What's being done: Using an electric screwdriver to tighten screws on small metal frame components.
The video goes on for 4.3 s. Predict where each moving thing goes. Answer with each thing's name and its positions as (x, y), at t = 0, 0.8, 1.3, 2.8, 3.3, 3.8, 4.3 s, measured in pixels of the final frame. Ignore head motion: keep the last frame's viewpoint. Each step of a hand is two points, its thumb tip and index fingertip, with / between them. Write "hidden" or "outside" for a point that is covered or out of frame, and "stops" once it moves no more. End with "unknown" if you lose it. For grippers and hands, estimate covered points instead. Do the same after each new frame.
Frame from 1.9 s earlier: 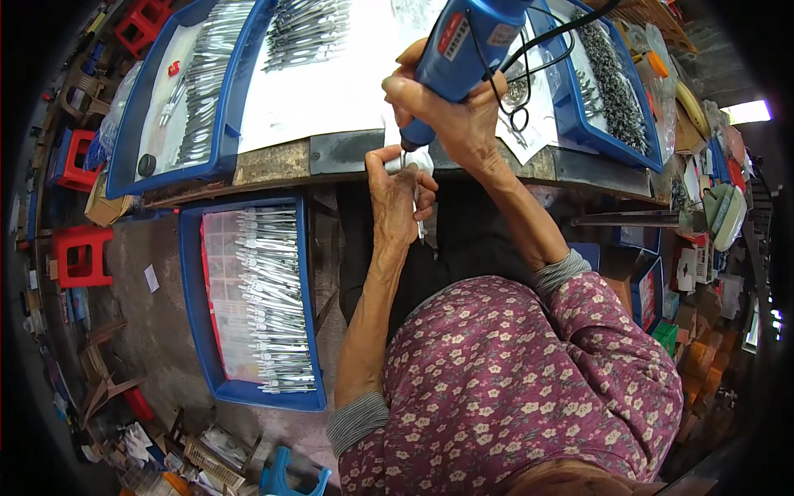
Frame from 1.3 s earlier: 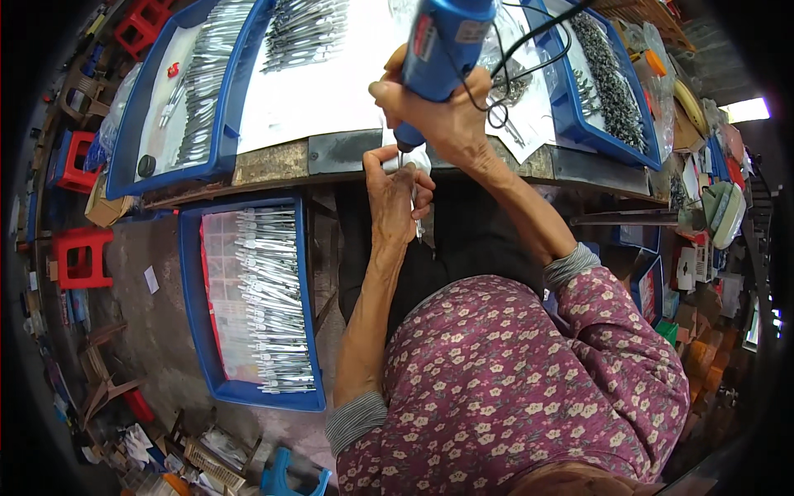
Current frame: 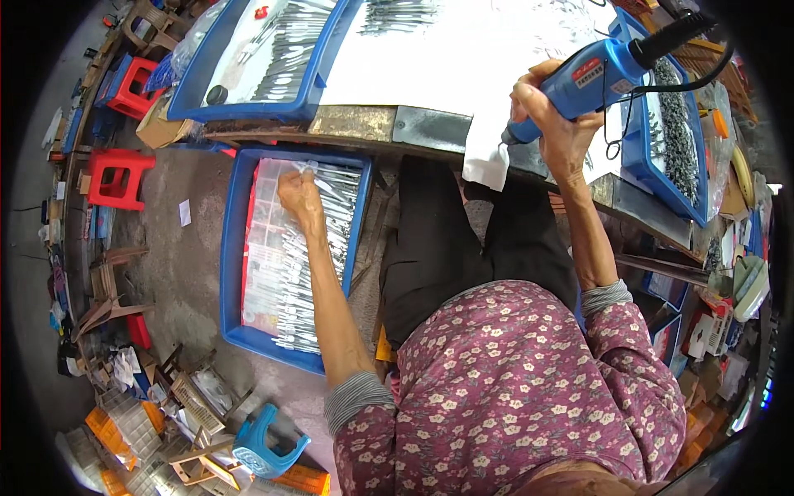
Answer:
blue electric screwdriver: (586, 82) (597, 89) (588, 95) (607, 89) (593, 81) (573, 75) (583, 74)
left hand: (306, 173)/(295, 174) (386, 89)/(386, 87) (430, 42)/(439, 37) (501, 159)/(488, 148) stops
right hand: (518, 87)/(526, 71) (529, 90)/(540, 79) (520, 94)/(534, 81) (536, 91)/(546, 75) (523, 88)/(531, 77) (510, 91)/(516, 78) (512, 88)/(523, 69)

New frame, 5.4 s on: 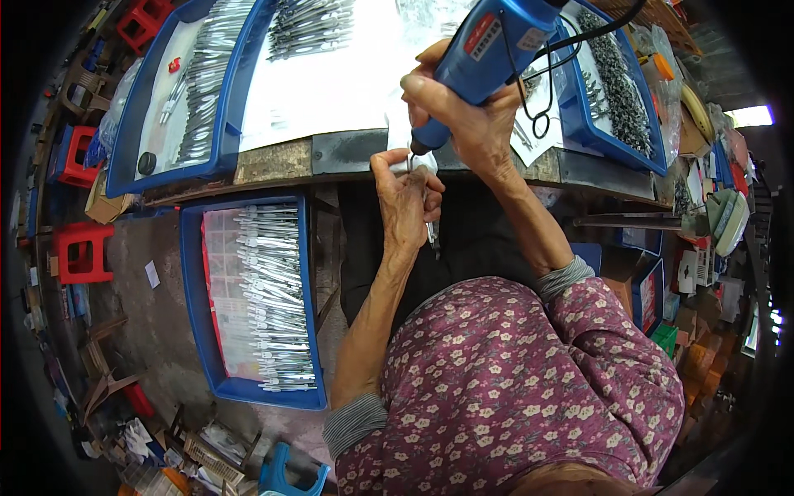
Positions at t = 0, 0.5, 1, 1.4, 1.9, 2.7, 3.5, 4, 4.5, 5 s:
blue electric screwdriver: (489, 50) (478, 60) (464, 61) (483, 56) (485, 59) (488, 64) (494, 74) (495, 55) (521, 61) (517, 68)
silver metal frame component: (424, 196) (424, 197) (424, 192) (410, 194) (262, 274) hidden hidden hidden hidden hidden
silver metal frame component: hidden hidden hidden hidden hidden hidden hidden (342, 115) (423, 198) (422, 197)
left hand: (423, 163)/(407, 157) (424, 166)/(407, 157) (424, 165)/(409, 156) (412, 188)/(398, 172) (249, 270)/(245, 269) (302, 114)/(304, 101) (323, 28)/(334, 13) (366, 109)/(346, 89) (429, 168)/(416, 159) (430, 164)/(414, 159)
right hand: (408, 86)/(413, 67) (398, 95)/(405, 85) (392, 102)/(399, 86) (421, 78)/(423, 62) (416, 84)/(416, 74) (414, 87)/(427, 71) (416, 94)/(428, 75) (423, 80)/(432, 60) (438, 83)/(446, 62) (436, 94)/(442, 70)

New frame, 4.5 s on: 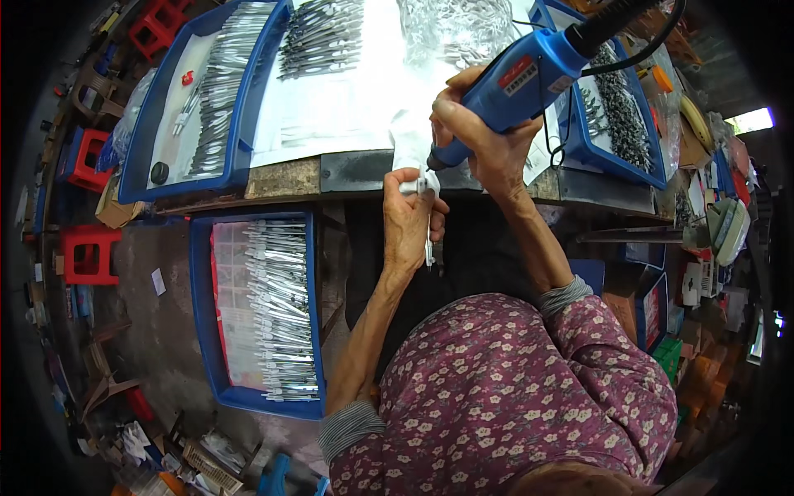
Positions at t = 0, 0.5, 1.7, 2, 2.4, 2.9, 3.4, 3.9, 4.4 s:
blue electric screwdriver: (519, 84) (515, 91) (472, 93) (496, 92) (489, 81) (486, 78) (452, 76) (496, 59) (479, 76)
silver metal frame component: (427, 216) (426, 215) (428, 216) (428, 216) (430, 218) (430, 218) (430, 217) (429, 211) (302, 265)
left hand: (433, 187)/(421, 178) (434, 183)/(419, 178) (431, 185)/(419, 177) (432, 183)/(420, 178) (432, 181)/(419, 177) (430, 185)/(418, 177) (432, 185)/(419, 178) (431, 179)/(420, 175) (294, 245)/(290, 242)
right hand: (441, 107)/(448, 86) (439, 118)/(444, 95) (411, 123)/(417, 107) (425, 120)/(432, 107) (417, 118)/(422, 93) (411, 117)/(418, 94) (395, 122)/(400, 105) (418, 99)/(424, 77) (416, 103)/(420, 86)

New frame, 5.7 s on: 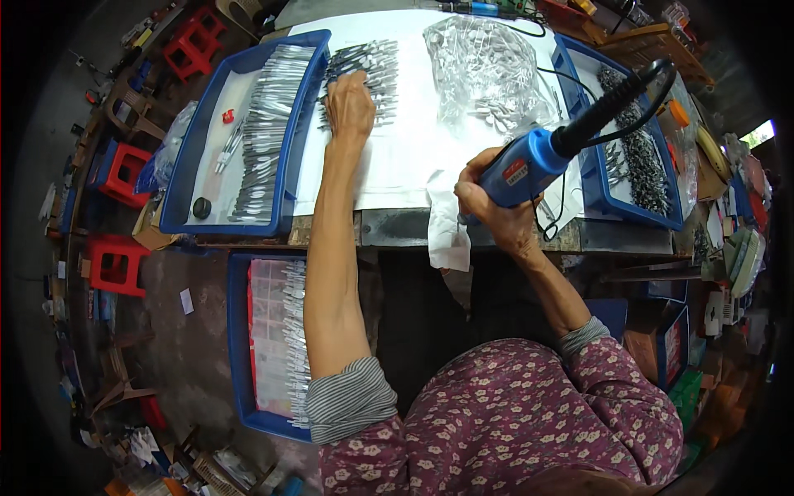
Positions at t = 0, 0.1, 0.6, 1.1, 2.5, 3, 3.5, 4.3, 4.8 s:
blue electric screwdriver: (521, 169) (524, 173) (523, 177) (518, 170) (534, 164) (538, 162) (536, 158) (529, 156) (523, 154)
silver metal frame component: hidden hidden hidden (357, 95) (456, 266) stops
left hand: (363, 87)/(363, 78) (365, 85)/(365, 73) (364, 91)/(366, 80) (364, 106)/(361, 94) (464, 242)/(451, 232) stops

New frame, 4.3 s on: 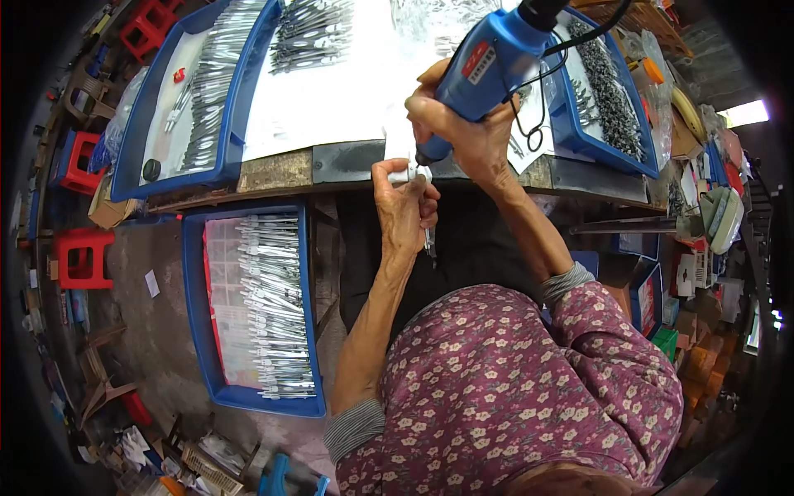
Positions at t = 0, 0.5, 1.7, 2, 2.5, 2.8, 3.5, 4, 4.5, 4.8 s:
blue electric screwdriver: (489, 68) (482, 66) (507, 60) (478, 70) (482, 73) (482, 83) (490, 85) (496, 100) (497, 99) (497, 86)
silver metal frame component: (422, 203) (422, 205) (425, 200) (404, 225) (259, 258) hidden hidden hidden hidden hidden
silver metal frame component: hidden hidden hidden hidden hidden hidden hidden hidden (315, 37) (377, 169)
left hand: (423, 177)/(406, 168) (422, 179)/(406, 169) (425, 173)/(409, 165) (405, 208)/(391, 192) (251, 251)/(245, 251) (256, 256)/(234, 255) (302, 82)/(305, 66) (318, 52)/(323, 42) (305, 50)/(307, 38) (382, 139)/(370, 138)
right hand: (415, 103)/(420, 83) (408, 103)/(415, 79) (420, 91)/(424, 77) (412, 95)/(414, 77) (415, 96)/(419, 80) (417, 102)/(423, 88) (420, 104)/(432, 86) (423, 109)/(433, 93) (417, 111)/(429, 95) (423, 102)/(434, 90)

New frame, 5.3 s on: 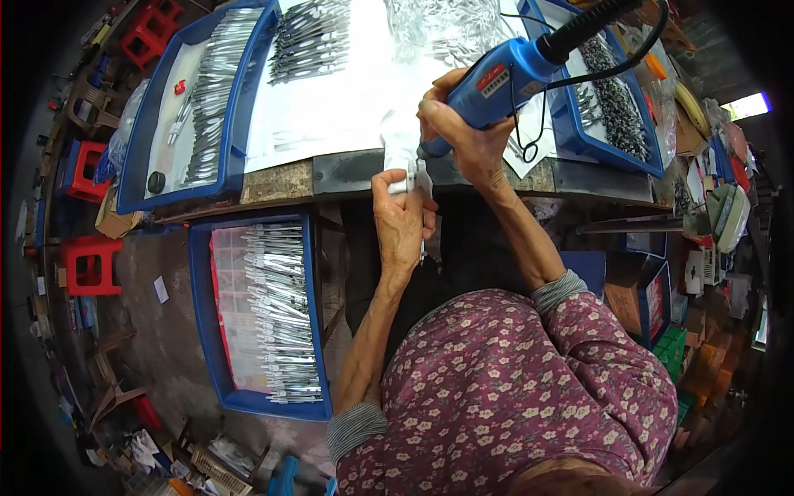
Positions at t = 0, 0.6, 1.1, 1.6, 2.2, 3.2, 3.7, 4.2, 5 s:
blue electric screwdriver: (496, 86) (506, 90) (498, 88) (492, 92) (473, 86) (480, 83) (479, 80) (438, 91) (486, 71)
right hand: (426, 105)/(435, 87) (426, 119)/(431, 100) (419, 118)/(425, 100) (411, 124)/(417, 108) (405, 124)/(410, 106) (403, 120)/(409, 97) (403, 117)/(407, 100) (384, 126)/(389, 113) (411, 102)/(416, 80)

